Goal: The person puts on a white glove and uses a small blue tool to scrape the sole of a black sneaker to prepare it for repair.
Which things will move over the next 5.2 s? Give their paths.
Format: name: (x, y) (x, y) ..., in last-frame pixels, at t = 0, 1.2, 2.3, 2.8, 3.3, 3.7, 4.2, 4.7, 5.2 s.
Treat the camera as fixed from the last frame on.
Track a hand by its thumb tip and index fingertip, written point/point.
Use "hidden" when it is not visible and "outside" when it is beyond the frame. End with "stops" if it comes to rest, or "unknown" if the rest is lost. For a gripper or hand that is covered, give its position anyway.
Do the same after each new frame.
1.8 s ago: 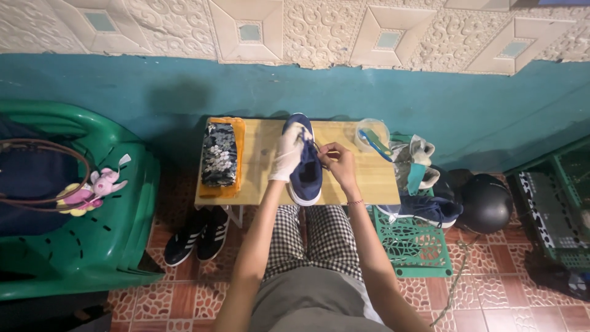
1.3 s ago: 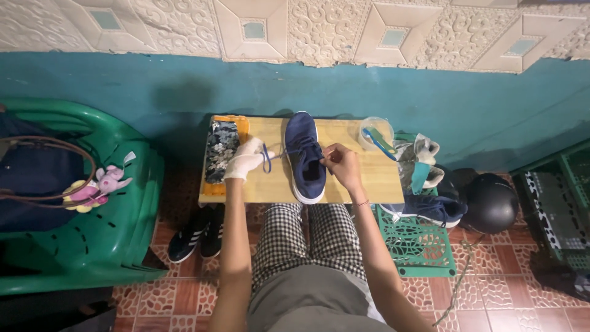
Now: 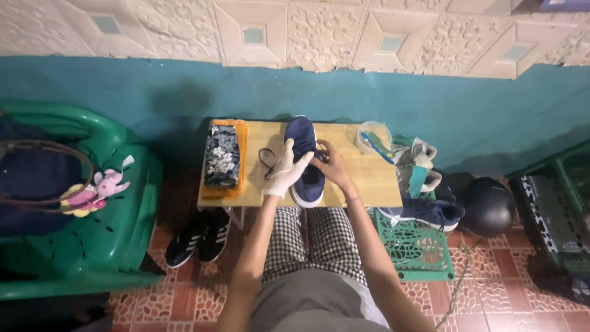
left hand: (313, 148)/(293, 137) (288, 168)/(292, 139) (299, 154)/(301, 141) (310, 156)/(300, 139) (305, 135)/(303, 128) (307, 130)/(301, 124) (306, 129)/(300, 126) (303, 123)/(296, 123) (290, 148)/(283, 138)
right hand: (307, 156)/(315, 137) (327, 166)/(328, 141) (310, 146)/(312, 144) (319, 135)/(321, 136) (313, 138)/(317, 135) (318, 135)/(318, 135) (321, 131)/(320, 132) (320, 129)/(320, 133) (330, 144)/(332, 140)

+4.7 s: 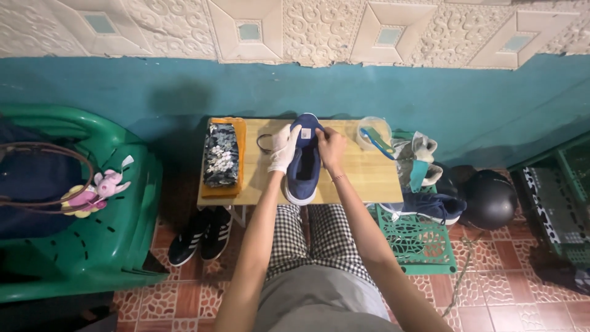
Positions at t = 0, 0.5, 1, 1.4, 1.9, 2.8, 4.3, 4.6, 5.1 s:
navy sneaker with white midsole: (304, 159) (304, 160) (305, 156) (302, 157) (307, 165) (303, 154) (304, 142) stops
left hand: (300, 123)/(294, 123) (288, 149)/(280, 139) (321, 192)/(284, 159) (313, 189)/(282, 166) (285, 164)/(267, 161) (288, 161)/(269, 143) (297, 164)/(267, 141) stops
right hand: (318, 129)/(318, 133) (328, 144)/(330, 140) (326, 169)/(323, 164) (337, 115)/(335, 115) (334, 124)/(332, 119) (323, 166)/(318, 135) (387, 152)/(382, 145) (377, 160)/(377, 149) (371, 161)/(375, 149)

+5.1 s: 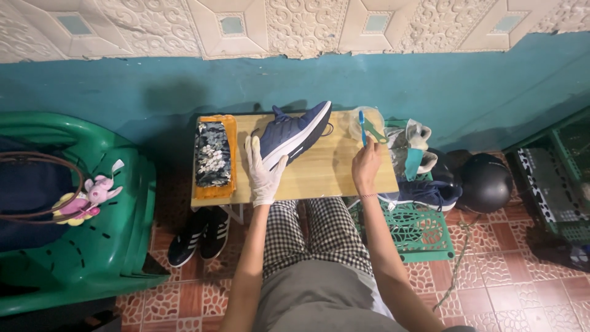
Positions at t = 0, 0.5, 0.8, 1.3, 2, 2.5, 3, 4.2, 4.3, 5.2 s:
blue toothbrush: (363, 132) (366, 129) (365, 133) (367, 136) (367, 135) (366, 135) (367, 130) (336, 135) stops
left hand: (287, 156)/(256, 135) (287, 157)/(256, 135) (287, 156)/(256, 135) (288, 157)/(257, 136) (287, 157)/(257, 136) (287, 156)/(257, 136) (287, 156)/(263, 143) (283, 161)/(269, 137) (284, 161)/(270, 137) (300, 158)/(272, 133)
right hand: (364, 150)/(367, 137) (363, 149)/(368, 135) (365, 151)/(367, 137) (365, 152)/(366, 138) (367, 150)/(368, 137) (368, 149)/(372, 134) (365, 151)/(369, 137) (337, 156)/(339, 143) stops

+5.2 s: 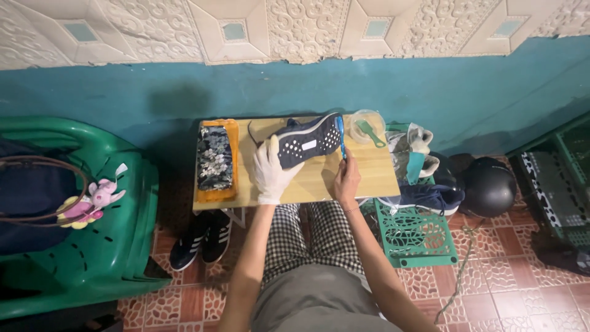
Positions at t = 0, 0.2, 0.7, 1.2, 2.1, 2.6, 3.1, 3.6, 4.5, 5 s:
blue toothbrush: (342, 139) (337, 140) (339, 139) (317, 132) (304, 150) (306, 148) (309, 146) (309, 142) (306, 152) (281, 165)
left hand: (303, 162)/(275, 137) (308, 167)/(273, 145) (308, 163)/(269, 142) (304, 160)/(267, 141) (306, 161)/(268, 142) (305, 163)/(267, 144) (304, 162)/(268, 144) (299, 162)/(263, 146) (292, 168)/(255, 149) (292, 172)/(257, 147)
right hand: (342, 159)/(345, 146) (339, 160)/(342, 148) (341, 158)/(343, 145) (322, 154)/(322, 139) (314, 171)/(311, 157) (315, 170)/(313, 156) (316, 168)/(313, 153) (316, 167)/(314, 152) (315, 173)/(313, 159) (294, 183)/(289, 173)

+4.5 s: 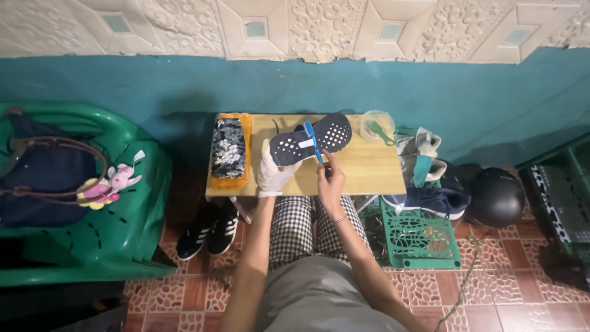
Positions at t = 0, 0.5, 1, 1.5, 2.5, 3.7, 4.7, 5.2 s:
blue toothbrush: (314, 145) (290, 156) (298, 152) (291, 157) (285, 159) (294, 153) stops
right hand: (322, 166)/(321, 152) (302, 174)/(298, 164) (306, 170)/(303, 171) (300, 173)/(298, 174) (296, 174)/(293, 174) (304, 171)/(301, 171) stops

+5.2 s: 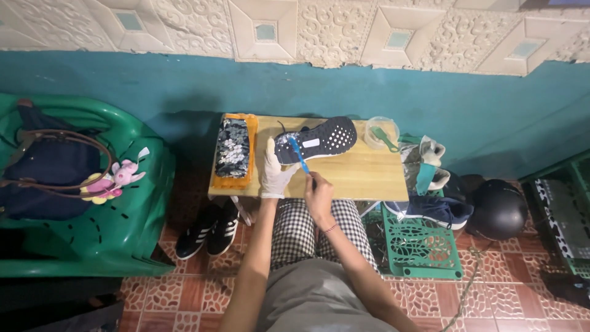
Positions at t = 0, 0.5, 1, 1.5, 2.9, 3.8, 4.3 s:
blue toothbrush: (300, 157) (286, 163) (290, 159) (289, 152) (311, 151) (298, 155) (285, 162)
right hand: (308, 176)/(306, 175) (297, 178)/(295, 176) (298, 175)/(296, 173) (297, 169)/(295, 168) (318, 168)/(315, 167) (307, 173)/(305, 172) (295, 178)/(294, 176)

